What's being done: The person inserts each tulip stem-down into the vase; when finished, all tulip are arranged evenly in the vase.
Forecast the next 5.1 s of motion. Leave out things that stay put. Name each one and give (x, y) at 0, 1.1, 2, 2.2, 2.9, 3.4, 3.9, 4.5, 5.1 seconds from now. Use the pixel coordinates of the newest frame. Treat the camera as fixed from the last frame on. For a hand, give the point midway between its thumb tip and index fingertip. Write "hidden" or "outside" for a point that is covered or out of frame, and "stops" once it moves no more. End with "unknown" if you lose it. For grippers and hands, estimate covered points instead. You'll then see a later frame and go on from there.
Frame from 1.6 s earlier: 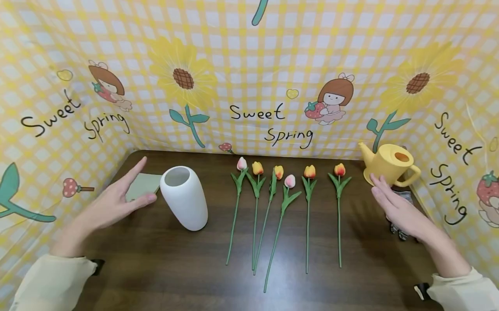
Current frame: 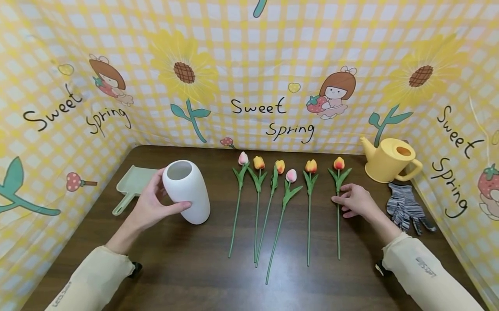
yellow-orange tulip: (338, 194) (340, 195) (340, 189) (337, 185) (314, 177) (295, 157) (286, 140) (264, 113) (219, 119)
right hand: (326, 194) (327, 196) (331, 192) (327, 190) (304, 185) (284, 164) (272, 145) (239, 128) (204, 132)

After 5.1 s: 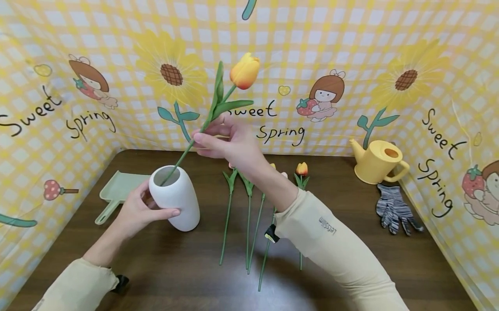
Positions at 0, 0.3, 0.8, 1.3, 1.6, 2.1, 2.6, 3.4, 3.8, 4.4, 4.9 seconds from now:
yellow-orange tulip: (208, 122) (194, 128) (169, 146) (157, 153) (155, 156) (157, 167) (153, 171) stops
right hand: (192, 136) (180, 142) (162, 154) (156, 161) (155, 165) (156, 163) (170, 154) (282, 172) (297, 194) (295, 208) (292, 210)

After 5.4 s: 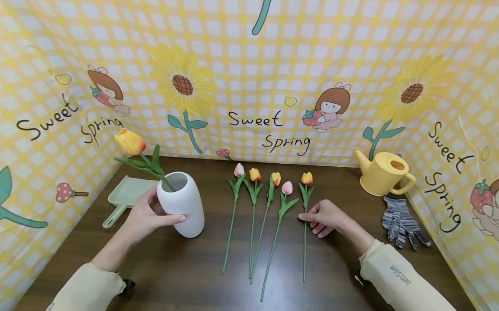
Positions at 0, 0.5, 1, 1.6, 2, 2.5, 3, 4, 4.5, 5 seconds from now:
yellow-orange tulip: (306, 211) (306, 211) (310, 211) (315, 198) (317, 196) (315, 188) (303, 176) (271, 137) (244, 135) (207, 139)
right hand: (294, 218) (295, 218) (298, 212) (306, 202) (307, 203) (305, 195) (289, 183) (248, 146) (225, 144) (194, 149)

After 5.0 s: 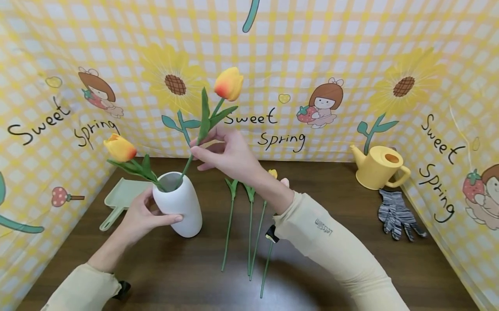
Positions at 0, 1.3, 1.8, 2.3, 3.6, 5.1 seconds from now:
yellow-orange tulip: (200, 138) (171, 155) (166, 159) (165, 172) stops
right hand: (187, 148) (162, 163) (159, 167) (159, 166) (249, 190) (266, 222)

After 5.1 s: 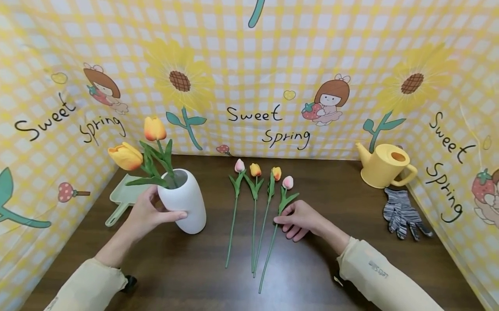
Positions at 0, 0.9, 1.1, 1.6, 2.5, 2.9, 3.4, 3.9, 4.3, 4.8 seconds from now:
pink tulip: (278, 219) (281, 218) (281, 218) (282, 218) (298, 206) (304, 194) (301, 196) (295, 196) (295, 192) (289, 163)
right hand: (270, 220) (273, 223) (273, 224) (274, 224) (288, 210) (294, 200) (290, 203) (284, 203) (283, 196) (277, 166)

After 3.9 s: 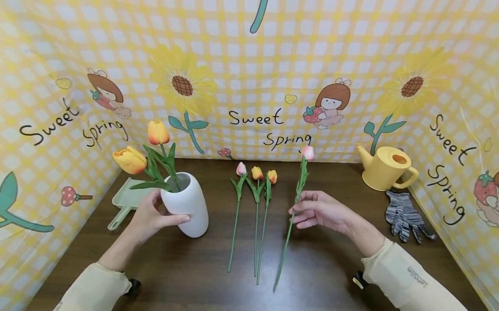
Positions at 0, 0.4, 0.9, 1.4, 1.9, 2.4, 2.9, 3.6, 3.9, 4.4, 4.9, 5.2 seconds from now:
pink tulip: (297, 199) (298, 195) (292, 165) (279, 148) (261, 140) (257, 143) (242, 142) (209, 137) (194, 143) (179, 152) (177, 157) (177, 163)
right hand: (287, 206) (286, 199) (280, 169) (259, 151) (240, 149) (235, 150) (220, 149) (198, 149) (186, 151) (173, 158) (173, 165) (172, 166)

